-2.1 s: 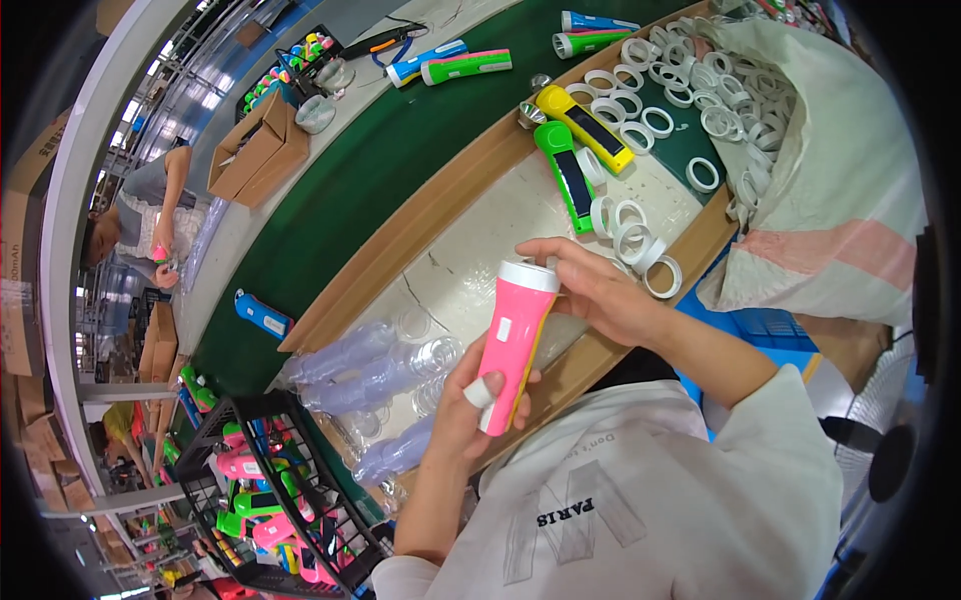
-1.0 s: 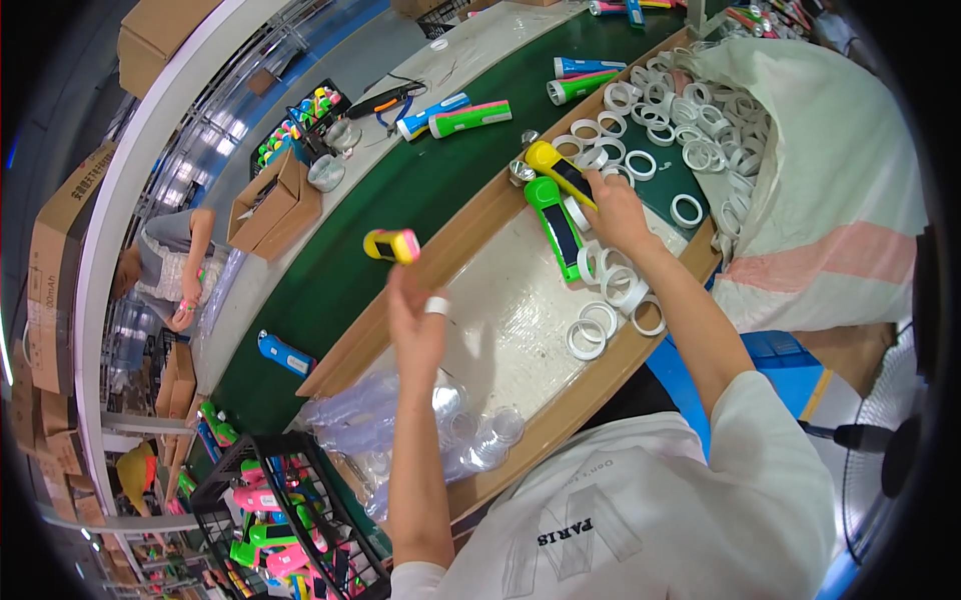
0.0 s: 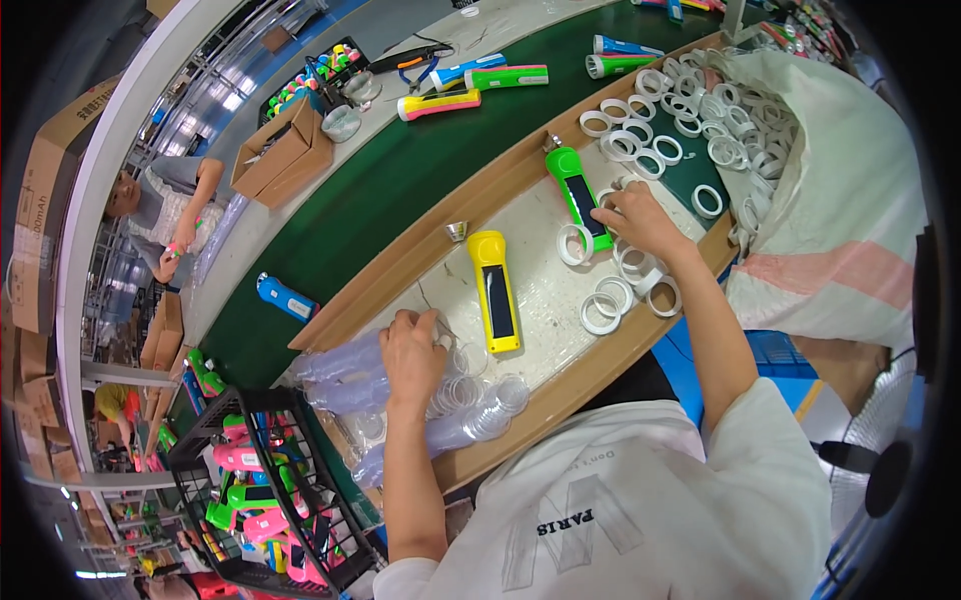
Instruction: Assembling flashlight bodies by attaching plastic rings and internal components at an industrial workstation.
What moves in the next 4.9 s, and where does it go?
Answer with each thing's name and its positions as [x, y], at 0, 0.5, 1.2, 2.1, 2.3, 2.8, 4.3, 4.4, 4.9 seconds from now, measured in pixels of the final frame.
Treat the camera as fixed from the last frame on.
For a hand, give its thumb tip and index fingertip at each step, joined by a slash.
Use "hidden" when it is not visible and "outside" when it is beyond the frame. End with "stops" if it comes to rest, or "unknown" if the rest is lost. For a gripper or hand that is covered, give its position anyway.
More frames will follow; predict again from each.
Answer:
green and pink flashlight: [578, 198] [578, 198] [574, 184] [560, 249] [560, 244] [448, 308] [480, 386] [464, 380] [461, 400]
white plastic ring: [613, 204] [574, 235] [644, 205] [573, 261] [594, 260] [569, 271] [496, 301] [500, 300] [493, 361]
clear plastic lens: hidden [518, 267] [632, 213] [571, 261] [592, 259] [563, 271] [496, 301] [500, 300] hidden
left hand: [439, 344]/[434, 314] [535, 285]/[505, 249] [588, 232]/[592, 200] [547, 313]/[541, 248] [564, 311]/[556, 244] [450, 356]/[430, 306] [467, 436]/[466, 401] [455, 431]/[444, 395] [453, 443]/[444, 384]
right hand: [598, 218]/[612, 210] [594, 228]/[563, 230] [642, 227]/[616, 214] [572, 253]/[559, 257] [592, 250]/[581, 252] [564, 261]/[555, 265] [509, 286]/[480, 287] [506, 294]/[482, 288] [502, 372]/[481, 309]

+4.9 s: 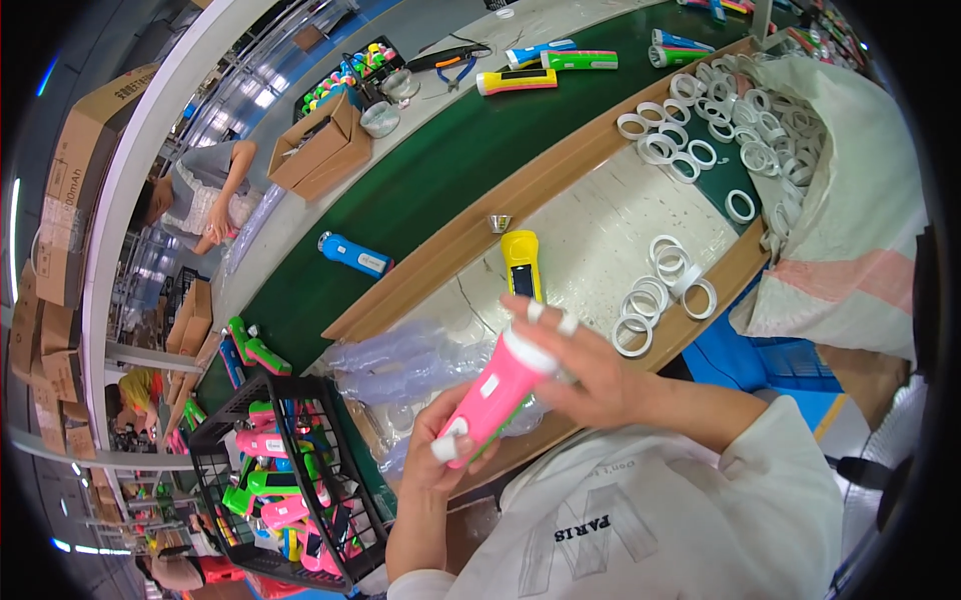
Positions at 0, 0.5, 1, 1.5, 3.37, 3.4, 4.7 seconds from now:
green and pink flashlight: [494, 393] [523, 352] [526, 350] [531, 307] [527, 344] [522, 340] [525, 326]
white plastic ring: [532, 349] [547, 307] [549, 298] [554, 265] [574, 308] [571, 303] [546, 283]
left hand: [485, 435]/[478, 377] [518, 397]/[510, 357] [526, 397]/[507, 353] [520, 366]/[526, 312] [506, 398]/[500, 337] [506, 399]/[497, 338] [527, 367]/[502, 311]
right hand: [538, 364]/[519, 302] [529, 290]/[519, 298] [537, 278]/[514, 293] [539, 246]/[525, 255] [544, 279]/[525, 294] [543, 281]/[520, 292] [526, 249]/[516, 269]

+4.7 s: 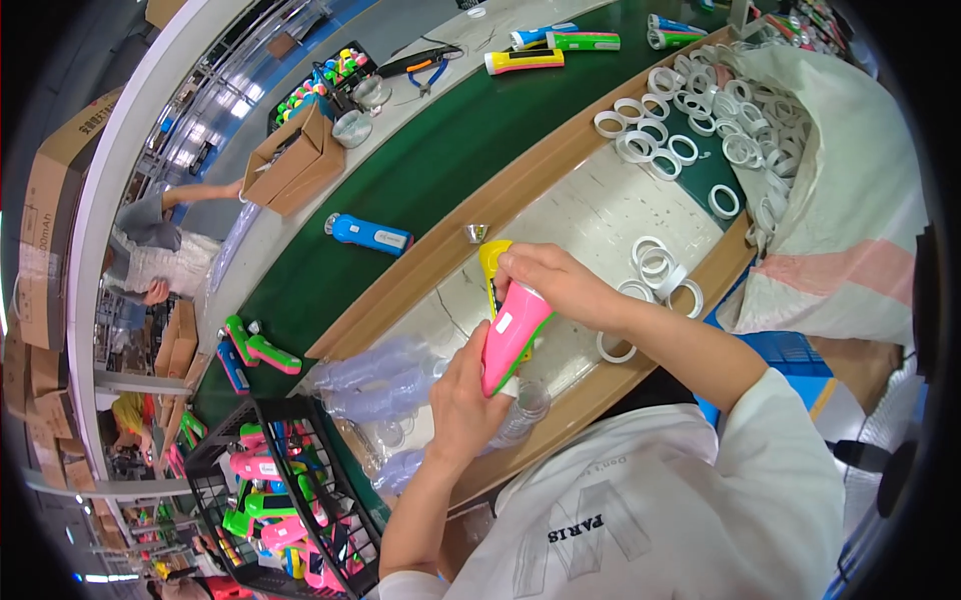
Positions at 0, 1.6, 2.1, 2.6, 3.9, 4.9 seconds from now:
green and pink flashlight: [510, 336] [550, 405] [557, 406] [549, 396] [394, 203] [394, 203]
white plastic ring: [530, 289] [547, 344] [564, 345] [564, 348] [362, 193] [362, 193]
white plastic ring: hidden hidden hidden hidden [609, 345] [516, 317]
clear plastic lens: hidden [545, 336] [563, 338] [564, 343] hidden hidden
left hand: [515, 378]/[487, 324] [589, 450]/[567, 412] [587, 449]/[567, 407] [574, 435]/[555, 404] [435, 334]/[434, 326] [428, 323]/[424, 315]
right hand: [508, 261]/[499, 280] [538, 352]/[526, 332] [572, 354]/[565, 336] [560, 354]/[562, 329] [599, 338]/[603, 316] [519, 337]/[521, 300]

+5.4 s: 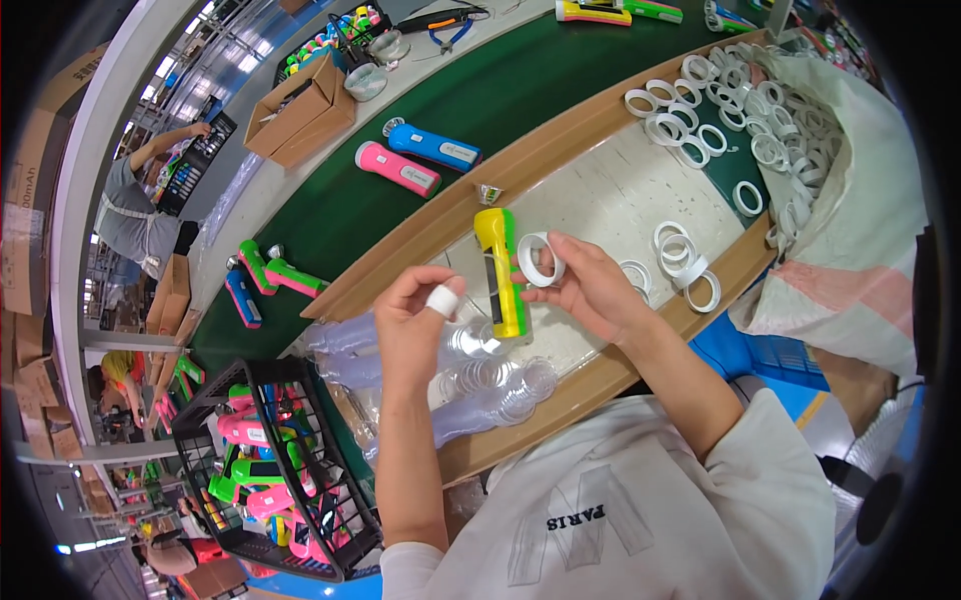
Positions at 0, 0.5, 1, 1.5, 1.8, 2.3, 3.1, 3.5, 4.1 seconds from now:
blue and pink flashlight: [434, 147] [434, 138] [479, 143] [523, 296] [484, 272] [549, 302] [573, 383] [581, 358] [623, 365]
white plastic ring: [541, 259] [567, 226] [583, 220] [579, 235] [568, 241] [579, 254] [604, 300] [603, 296] hidden
clear plastic lens: [458, 291] [554, 240] [566, 227] [568, 234] [557, 239] [568, 253] hidden hidden hidden
left hand: [462, 281]/[456, 274] [478, 147]/[467, 142] [428, 189]/[395, 163] [423, 356]/[388, 308] [403, 307]/[385, 283] [474, 373]/[407, 331] [499, 435]/[488, 382] [518, 404]/[517, 364] [547, 402]/[546, 348]
right hand: [553, 238]/[539, 264] [585, 212]/[565, 241] [594, 206]/[553, 217] [594, 209]/[553, 212] [590, 211]/[537, 216] [570, 220]/[540, 234] [592, 312]/[543, 284] [581, 262]/[547, 275] [612, 284]/[588, 308]

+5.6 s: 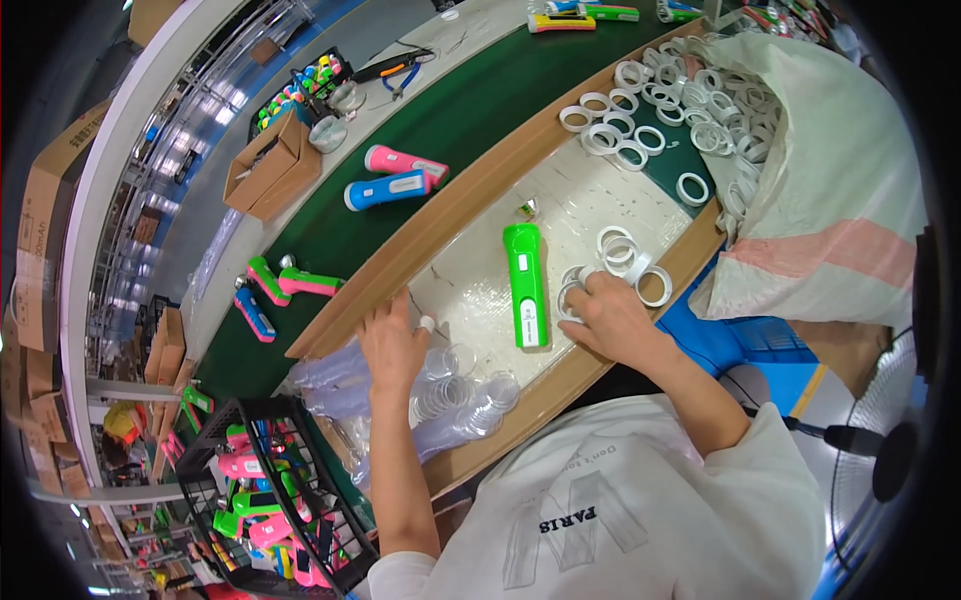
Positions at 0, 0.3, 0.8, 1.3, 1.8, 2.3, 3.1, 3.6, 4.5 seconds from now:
yellow and green flashlight: [526, 285] [526, 285] [526, 285] [487, 285] [481, 327] [496, 403] [501, 416] [510, 359] [528, 368]
white plastic ring: [575, 300] [551, 297] [549, 298] [575, 275] [563, 266] [580, 383] [567, 336] [560, 313] [525, 290]
clear plastic lens: hidden [430, 303] [510, 301] [579, 271] [561, 266] hidden hidden hidden hidden
left hand: [423, 315]/[399, 280] [431, 325]/[418, 300] [522, 327]/[506, 284] [447, 340]/[457, 295] [417, 366]/[442, 330] [455, 440]/[468, 389] [503, 446]/[509, 409] [493, 407]/[491, 366] [529, 386]/[538, 360]
right hand: [568, 329]/[575, 302] [542, 322]/[538, 281] [542, 328]/[536, 255] [572, 304]/[574, 234] [558, 303]/[556, 244] [540, 424]/[505, 361] [576, 433]/[562, 411] [538, 282]/[516, 308] [530, 279]/[514, 272]

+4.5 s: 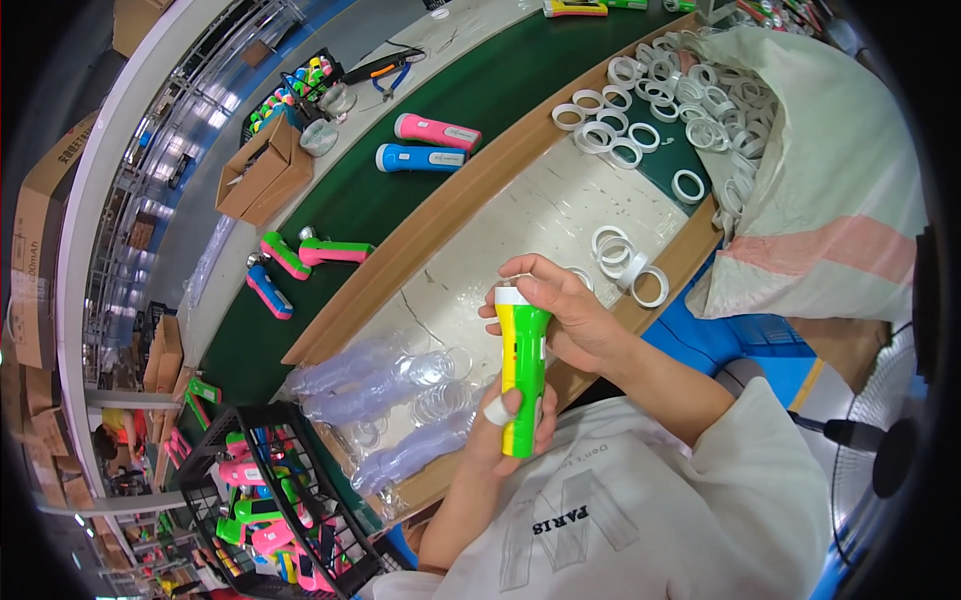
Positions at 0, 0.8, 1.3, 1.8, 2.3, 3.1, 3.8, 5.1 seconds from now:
yellow and green flashlight: [522, 371] [472, 267] [510, 87] stops
green and pink flashlight: [335, 252] [335, 252] [335, 252] [335, 252] [335, 252] [335, 252] [335, 252] [369, 222]
white plastic ring: [518, 292] [465, 201] [520, 105] stops
white plastic ring: hidden hidden hidden hidden hidden hidden [515, 201] [474, 223]
small bunch of white rings: [628, 264] [628, 264] [628, 264] [628, 267] [580, 253] [579, 219] hidden hidden
heap of white rings: [700, 99] [700, 99] [700, 99] [704, 104] [669, 121] [662, 134] [615, 145] [615, 145]
left hand: [523, 391]/[532, 364] [478, 279]/[478, 268] [591, 341]/[582, 305] [673, 319]/[683, 297] [597, 282]/[600, 249] [589, 241]/[588, 214] [408, 348]/[410, 325] [380, 322]/[359, 302]
right hand: [521, 283]/[505, 276] [592, 170]/[588, 160] [751, 99]/[759, 88] [739, 98]/[744, 86] [726, 68]/[741, 65] [668, 112]/[679, 102] [517, 235]/[520, 225] [493, 200]/[457, 217]

